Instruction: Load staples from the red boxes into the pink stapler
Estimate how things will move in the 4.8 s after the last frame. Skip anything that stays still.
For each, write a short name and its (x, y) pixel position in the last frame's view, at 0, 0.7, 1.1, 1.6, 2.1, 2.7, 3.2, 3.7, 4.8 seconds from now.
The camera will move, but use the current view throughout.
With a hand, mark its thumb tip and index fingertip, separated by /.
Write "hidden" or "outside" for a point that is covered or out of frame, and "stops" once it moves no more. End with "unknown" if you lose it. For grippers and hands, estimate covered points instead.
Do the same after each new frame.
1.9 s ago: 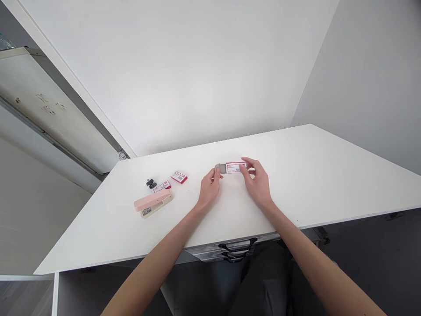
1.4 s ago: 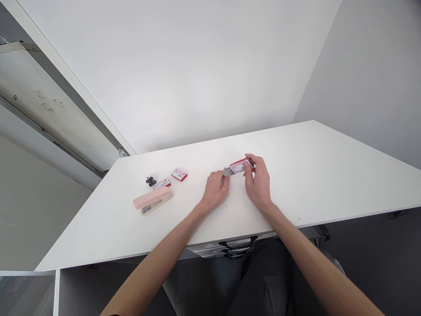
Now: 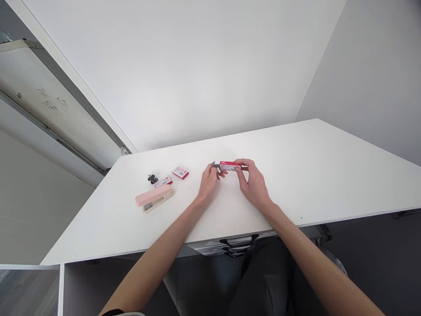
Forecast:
red and white staple box: (231, 165) (237, 164) (234, 168) (231, 170) (174, 158) (138, 191) stops
pink and cream stapler: (155, 197) (155, 197) (155, 197) (155, 197) (155, 197) (154, 200) (168, 196) (192, 183) (217, 173)
strip of metal staples: (217, 168) (218, 197) (218, 197) (218, 197) (218, 197) (218, 197) (219, 198) (218, 197) (221, 190)
left hand: (217, 170)/(223, 169) (219, 165)/(224, 164) (226, 168)/(229, 169) (227, 168)/(228, 167) (167, 154)/(167, 151) (132, 204)/(138, 199) (163, 202)/(164, 197) (186, 185)/(188, 182) (207, 175)/(212, 177)
right hand: (238, 169)/(235, 163) (244, 163)/(244, 162) (243, 163)/(240, 164) (238, 166)/(235, 166) (240, 169)/(237, 168) (233, 183)/(229, 184) (223, 198)/(225, 201) (221, 198)/(222, 197) (225, 190)/(223, 193)

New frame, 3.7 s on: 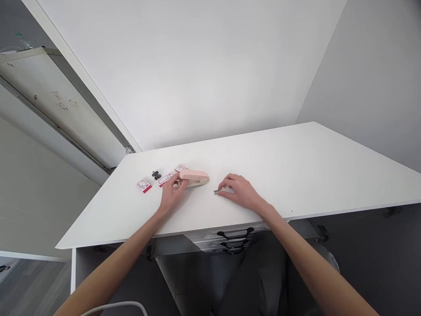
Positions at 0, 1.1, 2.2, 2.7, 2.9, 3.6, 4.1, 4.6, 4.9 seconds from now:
pink and cream stapler: (193, 178) (215, 170) (221, 165) (224, 164) (223, 164) (225, 159) (226, 163) stops
strip of metal staples: (216, 191) (218, 184) (220, 184) (220, 183) (220, 182) (226, 175) (236, 166) (240, 164) (241, 164)
left hand: (187, 179)/(189, 178) (207, 171)/(211, 173) (208, 168)/(211, 156) (216, 166)/(212, 169) (215, 165)/(212, 167) stops
right hand: (218, 192)/(220, 192) (222, 184)/(220, 186) (223, 184)/(222, 185) (222, 184)/(220, 186) (222, 183)/(221, 185) (227, 175)/(226, 177) (235, 166)/(234, 168) (240, 165)/(239, 170) (242, 165)/(240, 173)

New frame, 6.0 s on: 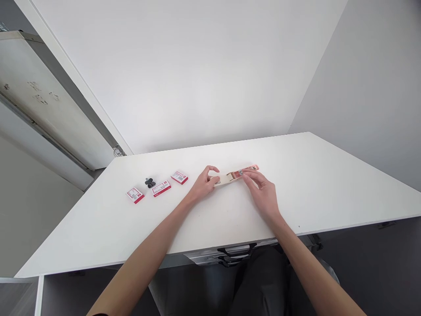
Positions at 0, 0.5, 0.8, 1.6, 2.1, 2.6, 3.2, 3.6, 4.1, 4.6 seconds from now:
left hand: (220, 179)/(218, 175) (214, 169)/(215, 174) stops
right hand: (244, 176)/(241, 176) (249, 176)/(247, 177) (247, 177)/(246, 176) (250, 176)/(246, 174) (257, 172)/(252, 173) (261, 171)/(260, 169) (246, 178)/(244, 170) (248, 177)/(243, 176) (245, 178)/(241, 179) (249, 178)/(242, 177)

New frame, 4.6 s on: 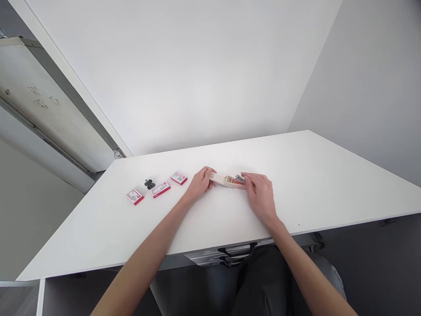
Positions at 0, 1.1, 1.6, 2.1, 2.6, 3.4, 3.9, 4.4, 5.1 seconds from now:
red and white staple box: (161, 189) (161, 189) (161, 189) (161, 189) (161, 189) (161, 189) (161, 189) (170, 191) (207, 194)
red and white staple box: (179, 178) (179, 178) (179, 178) (179, 178) (179, 178) (220, 191) (236, 194) stops
left hand: (211, 169)/(215, 175) (214, 170)/(218, 177) (215, 170)/(228, 181) (219, 171)/(226, 184) (216, 170)/(221, 174) (215, 202)/(221, 183) (198, 195)/(198, 183) (174, 203)/(172, 187) (207, 204)/(206, 185)
right hand: (248, 177)/(241, 176) (245, 177)/(249, 163) (237, 182)/(235, 174) (232, 186)/(230, 176) (234, 184)/(233, 174) (240, 181)/(238, 176) stops

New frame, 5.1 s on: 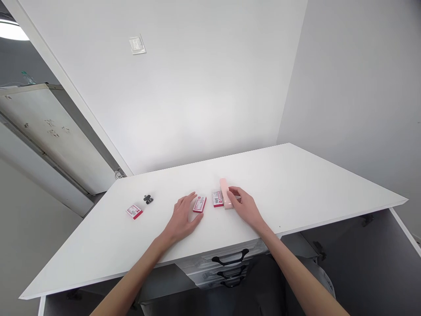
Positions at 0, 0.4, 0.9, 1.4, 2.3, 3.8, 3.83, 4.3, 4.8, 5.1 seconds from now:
red and white staple box: (134, 212) (134, 212) (134, 212) (134, 212) (134, 212) (134, 212) (134, 212) (134, 212) (141, 216) (144, 214)
red and white staple box: (199, 204) (204, 199) (196, 203) (201, 195) (208, 196) (213, 199) stops
left hand: (200, 213)/(199, 196) (207, 207)/(205, 189) (200, 204)/(202, 192) (209, 193)/(205, 187) (207, 208)/(204, 191) (203, 202)/(199, 187) (199, 201)/(195, 187) (144, 215)/(136, 207) (145, 217)/(139, 211) (151, 218)/(143, 207)

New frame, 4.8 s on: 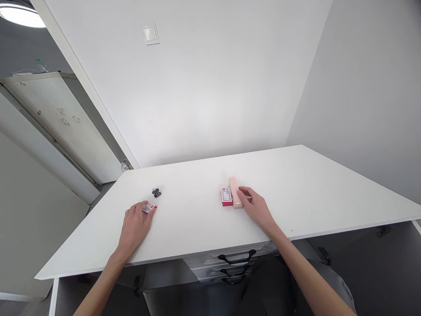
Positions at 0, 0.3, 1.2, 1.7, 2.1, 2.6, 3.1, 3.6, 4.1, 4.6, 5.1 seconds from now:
red and white staple box: (149, 208) (153, 206) (221, 190) (226, 193) stops
bunch of small black clips: (157, 192) (157, 192) (157, 192) (157, 192) (157, 192) (157, 192) (159, 192) (182, 186) (224, 183) (225, 184) hidden
left hand: (154, 209)/(148, 202) (160, 211)/(152, 199) (221, 199)/(217, 184) (228, 202)/(223, 183) (229, 201)/(222, 182) (232, 206)/(223, 183) (166, 199)/(160, 187) (179, 198)/(181, 183) (214, 192)/(222, 179) (218, 182)/(221, 177) (231, 179)/(235, 180)
right hand: (239, 191)/(237, 189) (239, 191)/(237, 189) (240, 191)/(237, 189) (239, 191)/(237, 189) (239, 191)/(237, 188) (239, 191)/(238, 189) (240, 192)/(239, 189) (241, 191)/(238, 189) (240, 190)/(238, 188) (245, 189)/(241, 187) (292, 192)/(291, 188)

